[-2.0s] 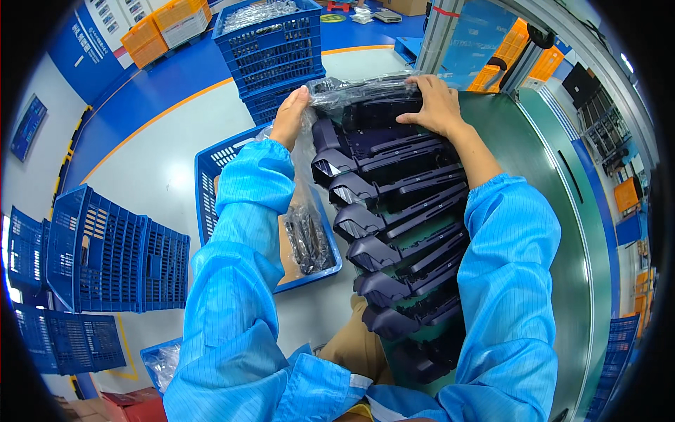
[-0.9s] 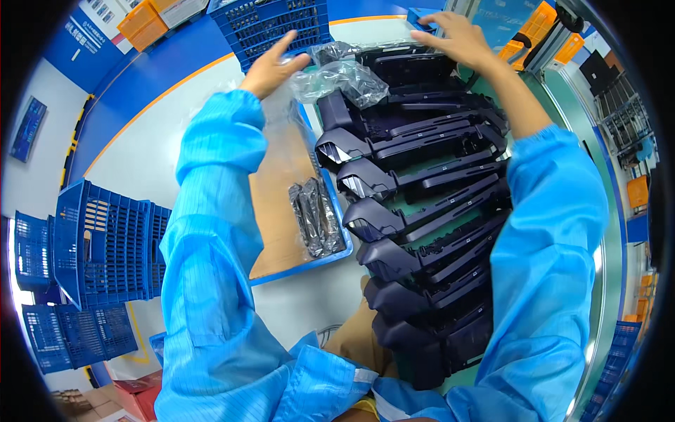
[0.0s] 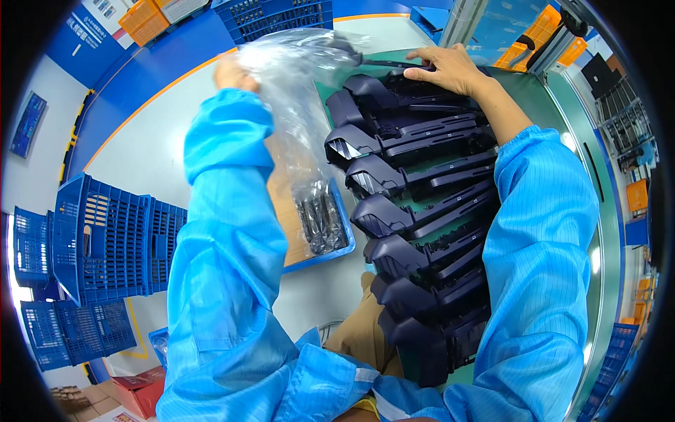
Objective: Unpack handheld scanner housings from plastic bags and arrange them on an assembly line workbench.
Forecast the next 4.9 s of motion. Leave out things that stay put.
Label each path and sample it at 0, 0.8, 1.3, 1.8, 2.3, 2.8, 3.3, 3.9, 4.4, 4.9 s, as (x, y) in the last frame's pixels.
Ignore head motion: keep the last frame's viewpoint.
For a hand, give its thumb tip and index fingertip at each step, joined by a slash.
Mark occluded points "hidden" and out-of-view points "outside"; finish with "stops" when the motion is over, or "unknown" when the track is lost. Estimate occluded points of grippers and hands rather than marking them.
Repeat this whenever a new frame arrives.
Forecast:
clear plastic bag: (290, 74) (109, 345) (236, 379) (225, 365) hidden hidden hidden hidden hidden hidden
dark scanner housing: hidden (470, 355) (470, 355) (470, 355) (467, 341) outside outside (542, 402) (560, 376) outside
small blue tool: hidden hidden hidden hidden hidden hidden outside (524, 414) (511, 413) (492, 412)
left hand: (221, 54)/(233, 52) (89, 392)/(87, 383) (241, 397)/(231, 396) (221, 381)/(216, 374) (199, 338)/(188, 326) (476, 408)/(492, 398) (461, 410)/(482, 402) (484, 415)/(513, 399) (431, 298)/(426, 276) (485, 375)/(470, 365)
right hand: (406, 76)/(413, 56) (481, 45)/(466, 35) unknown

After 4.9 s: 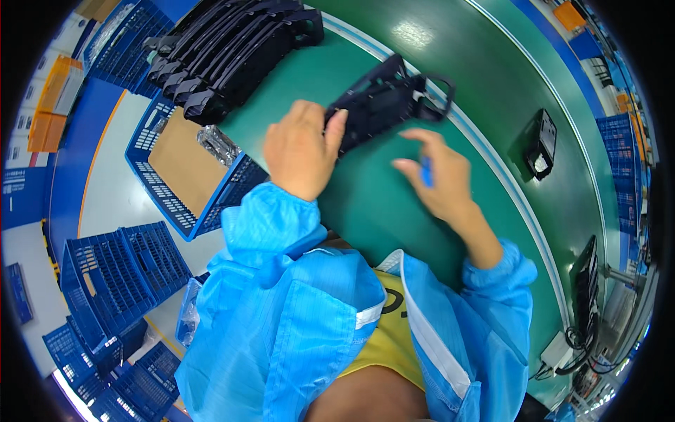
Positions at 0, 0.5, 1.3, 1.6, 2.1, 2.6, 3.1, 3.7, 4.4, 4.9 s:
dark scanner housing: (385, 100) (420, 125) (437, 181) (423, 180) (432, 172) (425, 168) (415, 161) (423, 168) (544, 135) (543, 139)
dark scanner housing: (369, 93) (360, 118) (360, 118) (360, 118) (365, 119) (380, 119) (364, 109) (377, 121) (425, 90) (514, 78)
small blue tool: (427, 171) (432, 189) (439, 215) (479, 152) (371, 138) (361, 147) (477, 348) hidden hidden hidden
left hand: (339, 116)/(318, 120) (351, 120)/(335, 133) (399, 239)/(404, 216) (394, 232)/(396, 213) (389, 224)/(390, 206) (378, 216)/(378, 198) (364, 202)/(368, 184) (341, 185)/(347, 168) (368, 115)/(384, 119) (483, 93)/(495, 98)
right hand: (404, 161)/(416, 135) (506, 120)/(498, 125) (431, 200)/(442, 199) (452, 136)/(441, 137) (352, 132)/(373, 133) (356, 134)/(366, 131) (463, 335)/(453, 341) (439, 271)/(454, 260) (530, 162)/(532, 157) (526, 170)/(528, 161)

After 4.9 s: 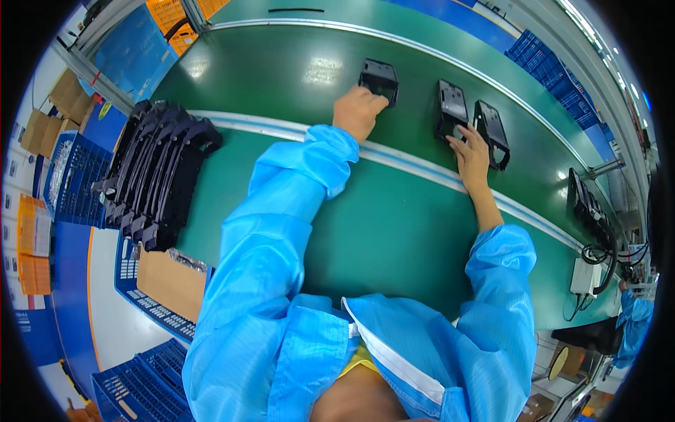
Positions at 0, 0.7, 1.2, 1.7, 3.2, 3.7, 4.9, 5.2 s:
dark scanner housing: (451, 109) (450, 108) (499, 138) stops
dark scanner housing: (378, 82) (386, 109) stops
dark scanner housing: hidden hidden (191, 169) (291, 126) (333, 199) (336, 209) stops
dark scanner housing: hidden hidden hidden (180, 188) (284, 213) (286, 213) (268, 210) (268, 200)
dark scanner housing: hidden hidden hidden hidden (200, 165) (174, 200) (214, 220) (236, 202)
left hand: (371, 108)/(383, 106) (380, 145)/(384, 128) (185, 202)/(172, 194) (182, 237)/(172, 214) (230, 158)/(204, 127) (206, 214)/(239, 205) (289, 256)/(268, 240) (272, 259)/(259, 241)
right hand: (453, 146)/(450, 138) (455, 141)/(456, 127) (290, 151)/(281, 136) (317, 133)/(331, 113) (331, 213)/(331, 198) (290, 230)/(305, 222) (232, 202)/(243, 189) (454, 335)/(463, 334)

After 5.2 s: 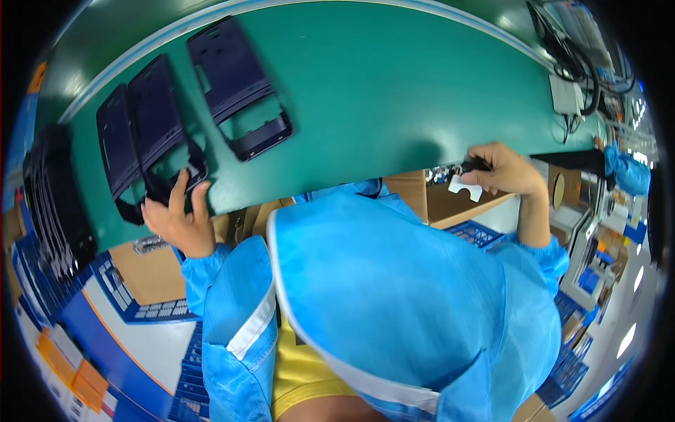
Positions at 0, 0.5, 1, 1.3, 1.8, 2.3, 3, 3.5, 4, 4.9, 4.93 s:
dark scanner housing: (239, 90) (239, 90) outside outside outside outside stops
dark scanner housing: (166, 124) (172, 123) (150, 126) outside outside outside outside stops
dark scanner housing: (120, 153) (127, 152) (94, 164) outside outside outside outside stops
dark scanner housing: hidden hidden hidden hidden hidden hidden hidden (102, 177) (183, 117) (187, 124) (187, 124)
left hand: (208, 183)/(184, 173) (199, 184)/(190, 169) (179, 201)/(174, 182) (183, 22)/(178, 13) outside (180, 5)/outside (126, 85)/(96, 68) (108, 208)/(96, 214) (170, 159)/(159, 152) (85, 123)/(78, 108) (87, 124)/(79, 107)
right hand: (459, 179)/(469, 175) (515, 109)/(524, 104) (343, 34)/(334, 26) outside outside outside outside (176, 131)/(156, 130) (168, 139)/(177, 124) (284, 75)/(289, 95) (279, 78)/(284, 95)

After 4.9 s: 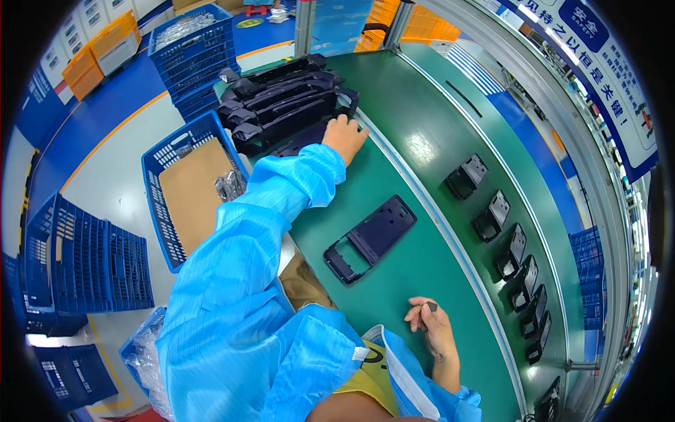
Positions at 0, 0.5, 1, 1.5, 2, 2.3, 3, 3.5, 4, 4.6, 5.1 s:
dark scanner housing: (369, 239) (369, 239) (369, 239) (369, 239) (369, 239) (369, 239) (369, 239) (369, 239) (443, 232) (484, 197) (484, 197)
dark scanner housing: (313, 132) (347, 180) (333, 177) (339, 194) (339, 194) (339, 194) (339, 194) (339, 194) (350, 212) (458, 155) (454, 159)
dark scanner housing: hidden hidden hidden (278, 126) (317, 158) (312, 161) (331, 167) (331, 167) (324, 178) (433, 127) (436, 133)
left hand: (353, 140)/(366, 129) (309, 209)/(322, 205) (312, 218)/(314, 214) (245, 152)/(246, 130) (288, 162)/(287, 158) (282, 166)/(281, 162) (283, 150)/(273, 137) (308, 246)/(314, 218) (300, 243)/(308, 234) (423, 170)/(427, 164) (428, 173)/(429, 166)
right hand: (426, 302)/(414, 307) (380, 230)/(394, 233) (323, 184)/(335, 186) (431, 235)/(419, 242) (302, 172)/(319, 169) (305, 143)/(312, 147) outside (364, 354)/(385, 323) (439, 280)/(439, 269) (465, 219)/(464, 215) (466, 222)/(465, 217)

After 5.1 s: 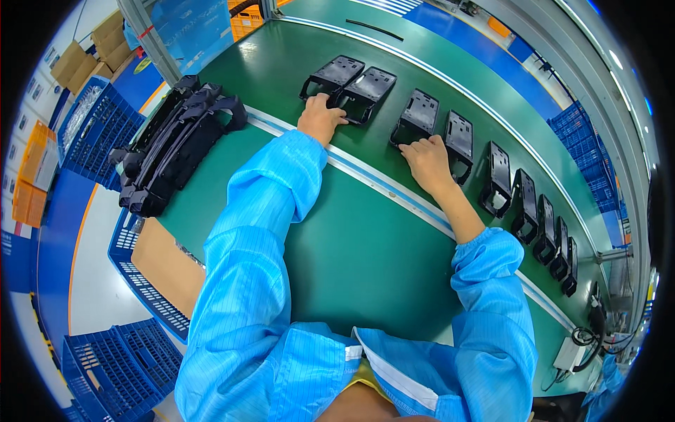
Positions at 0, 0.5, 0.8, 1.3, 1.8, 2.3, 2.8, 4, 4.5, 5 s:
dark scanner housing: (331, 79) (314, 72) (320, 70) (317, 84) (317, 84) (317, 84) (317, 84) (317, 84) (317, 84) hidden
dark scanner housing: hidden hidden hidden (190, 148) (262, 195) (359, 241) (375, 253) (365, 261) (476, 298) (459, 322)
dark scanner housing: hidden hidden hidden (179, 142) (248, 190) (324, 221) (324, 221) (329, 225) (455, 274) (433, 307)
left hand: (343, 123)/(341, 116) (310, 98)/(312, 81) (329, 101)/(337, 77) (193, 155)/(172, 140) (251, 203)/(235, 196) (321, 186)/(328, 193) (337, 273)/(324, 233) (348, 292)/(348, 279) (456, 321)/(455, 311) (184, 137)/(174, 128)
right hand: (407, 154)/(403, 150) (383, 229)/(379, 219) (369, 298)/(362, 293) (370, 296)/(365, 291) (346, 238)/(375, 169) (415, 269)/(421, 235) (359, 301)/(341, 280) (362, 215)/(368, 220) (522, 265)/(508, 273) (414, 250)/(435, 264)

